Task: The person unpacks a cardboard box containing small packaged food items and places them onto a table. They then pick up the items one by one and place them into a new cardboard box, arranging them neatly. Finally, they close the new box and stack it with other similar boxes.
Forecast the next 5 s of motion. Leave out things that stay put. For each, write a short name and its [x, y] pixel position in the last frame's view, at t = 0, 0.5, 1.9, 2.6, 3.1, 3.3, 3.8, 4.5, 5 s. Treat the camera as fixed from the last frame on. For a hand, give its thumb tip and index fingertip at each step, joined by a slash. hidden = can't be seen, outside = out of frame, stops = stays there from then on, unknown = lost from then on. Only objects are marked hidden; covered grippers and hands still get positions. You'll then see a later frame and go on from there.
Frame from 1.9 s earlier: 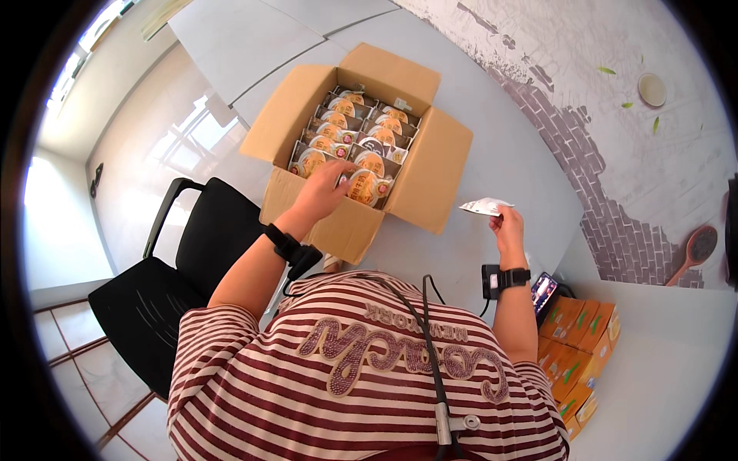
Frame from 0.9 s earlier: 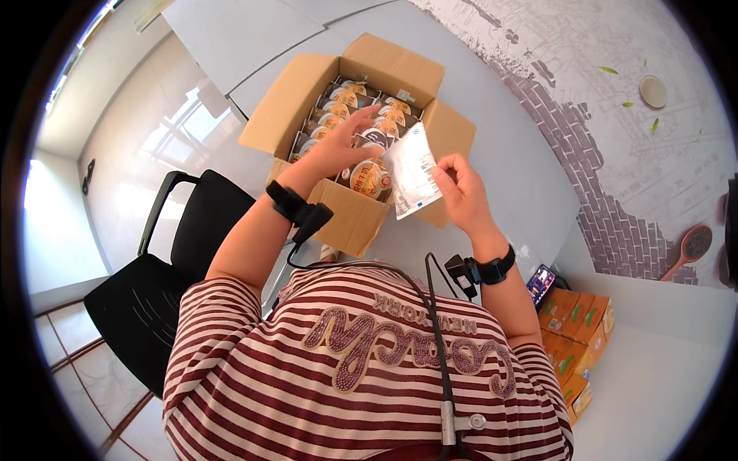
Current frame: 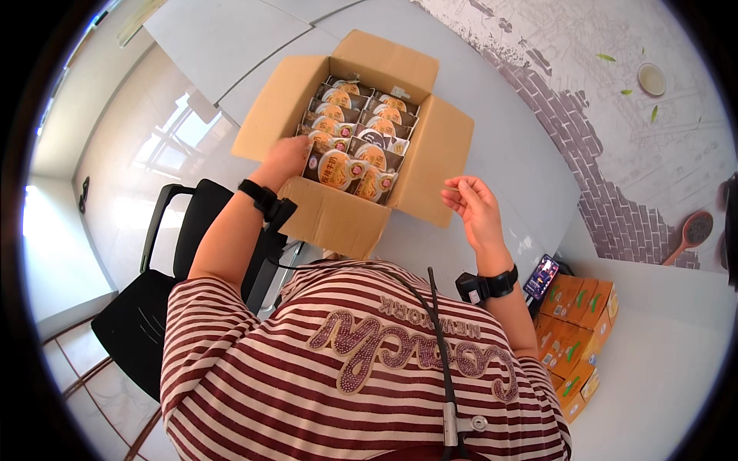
orange cardboard milk box: [354, 142] [354, 142] [364, 128] [358, 129] [359, 131] [350, 126] [357, 166] [335, 173] [310, 185]
left hand: [302, 161]/[307, 143] [331, 176]/[344, 157] [312, 175]/[302, 162] [298, 167]/[286, 164] [278, 147]/[269, 150] [263, 125]/[266, 126] [289, 146]/[290, 142] [277, 172]/[283, 172] [251, 194]/[267, 192]
right hand: [465, 182]/[456, 184] [466, 202]/[461, 200] [481, 143]/[456, 147] [456, 84]/[421, 83] [463, 98]/[431, 110] [452, 99]/[429, 116] [429, 186]/[444, 186] [388, 178]/[395, 167] [357, 160]/[376, 145]

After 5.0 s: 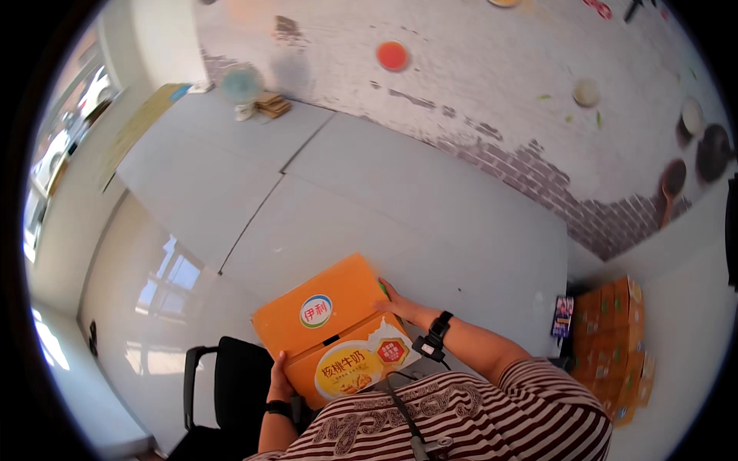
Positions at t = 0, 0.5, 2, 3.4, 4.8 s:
orange cardboard milk box: [334, 332] [332, 334] [552, 443] [611, 315] [631, 309]
left hand: [284, 353]/[296, 346] [274, 336]/[289, 335] [558, 413]/[555, 411] [601, 311]/[598, 312] [593, 331]/[583, 333]
right hand: [372, 304]/[381, 280] [388, 307]/[393, 293] outside [654, 313]/[647, 304] [659, 319]/[654, 314]

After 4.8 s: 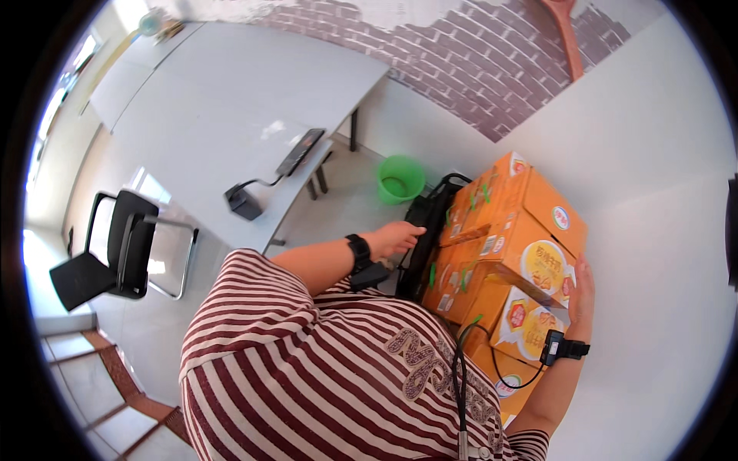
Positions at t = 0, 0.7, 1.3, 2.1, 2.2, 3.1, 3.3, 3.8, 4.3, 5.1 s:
orange cardboard milk box: [533, 230] [543, 242] stops
black smartphone: [300, 152] [300, 152] [300, 152] [300, 152] [300, 152] [293, 150] [291, 149] [288, 148] [292, 149] [278, 145]
left hand: [424, 228]/[419, 233] [252, 230]/[250, 223] [233, 191]/[240, 188] [271, 176]/[281, 178] [272, 177]/[283, 178] [273, 184]/[282, 180] [273, 184]/[282, 184] [277, 184]/[285, 186] [277, 185]/[286, 187] [289, 169]/[271, 142]
right hand: [585, 266]/[581, 257] [463, 211]/[453, 201] [303, 200]/[301, 204] [297, 185]/[291, 183] [296, 183]/[290, 181] [291, 184]/[282, 184] [289, 184]/[280, 184] [288, 184]/[278, 184] [287, 184]/[278, 183] [273, 180]/[265, 183]

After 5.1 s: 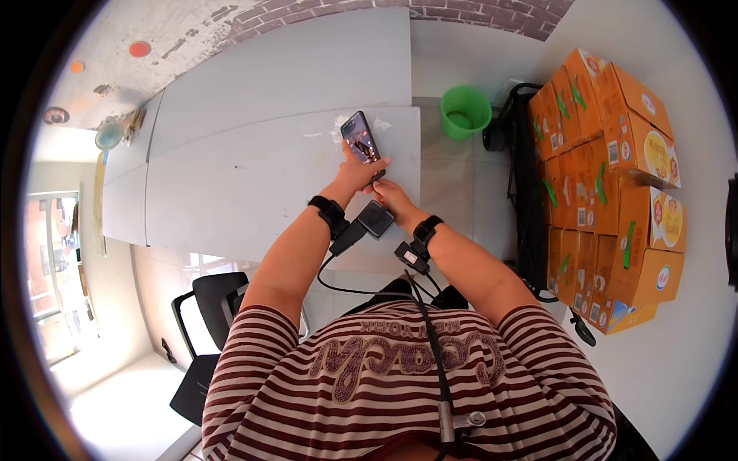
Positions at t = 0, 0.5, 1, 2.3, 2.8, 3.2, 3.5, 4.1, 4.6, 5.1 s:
black smartphone: [362, 143] [354, 142] [350, 144] [425, 301] hidden hidden hidden hidden hidden hidden
black power bank with cable: [375, 219] [375, 219] [367, 227] [545, 408] outside outside outside outside outside outside
left hand: [386, 163]/[339, 147] [375, 158]/[334, 142] [373, 167]/[337, 138] [553, 298]/[564, 265] [594, 363]/[606, 352] [606, 403]/[614, 395] outside unknown
right hand: [374, 183]/[367, 191] [377, 184]/[366, 188] [369, 233]/[367, 189] [550, 431]/[548, 422] outside outside outside outside outside outside

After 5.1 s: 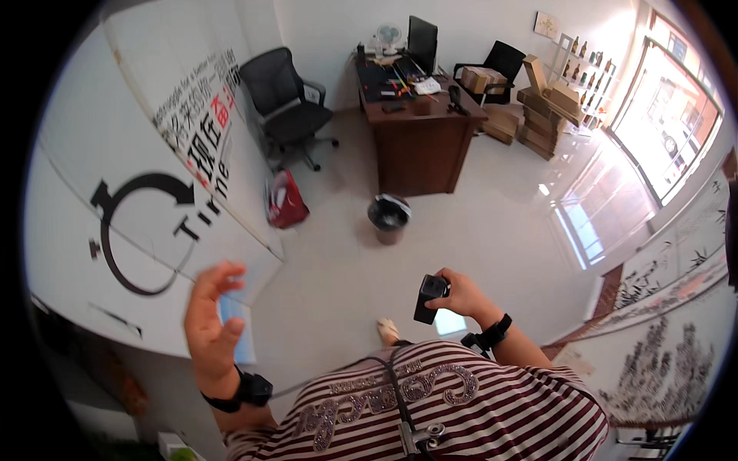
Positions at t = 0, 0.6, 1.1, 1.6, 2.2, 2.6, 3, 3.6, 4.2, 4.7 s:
black power bank with cable: [430, 298] [340, 144] [309, 89] [315, 67] [336, 53] [352, 51] [363, 49] [367, 52] [366, 55] hidden
left hand: [240, 324]/[220, 262] [239, 186]/[239, 177] [292, 113]/[298, 105] [318, 82]/[318, 77] [340, 60]/[337, 56] [358, 56]/[352, 56] [368, 54]/[363, 53] [370, 58]/[364, 55] [367, 62]/[365, 63] [375, 65]/[377, 65]
right hand: [430, 305]/[436, 284] [343, 155]/[349, 145] [314, 100]/[317, 91] [317, 70]/[318, 64] [369, 63]/[373, 65] [372, 59]/[377, 61] [373, 63]/[378, 65] [369, 61]/[375, 65] [364, 63]/[370, 67] [339, 83]/[345, 87]

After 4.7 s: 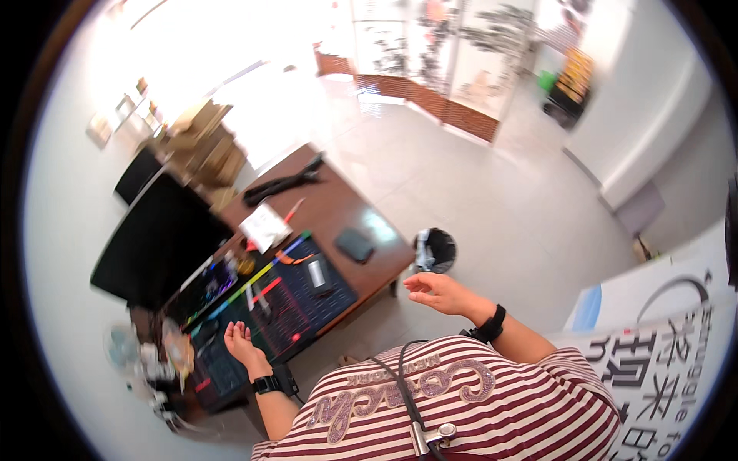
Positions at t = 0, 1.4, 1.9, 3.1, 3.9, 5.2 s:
left hand: [234, 327]/[232, 323] [506, 135]/[504, 136] [521, 99]/[519, 101] [535, 69]/[532, 69] [509, 44]/[506, 45] [456, 18]/[450, 19]
right hand: [412, 297]/[408, 284] [572, 280]/[570, 286] [576, 191]/[575, 195] [589, 146]/[589, 148] [566, 106]/[565, 108] [489, 45]/[489, 48]

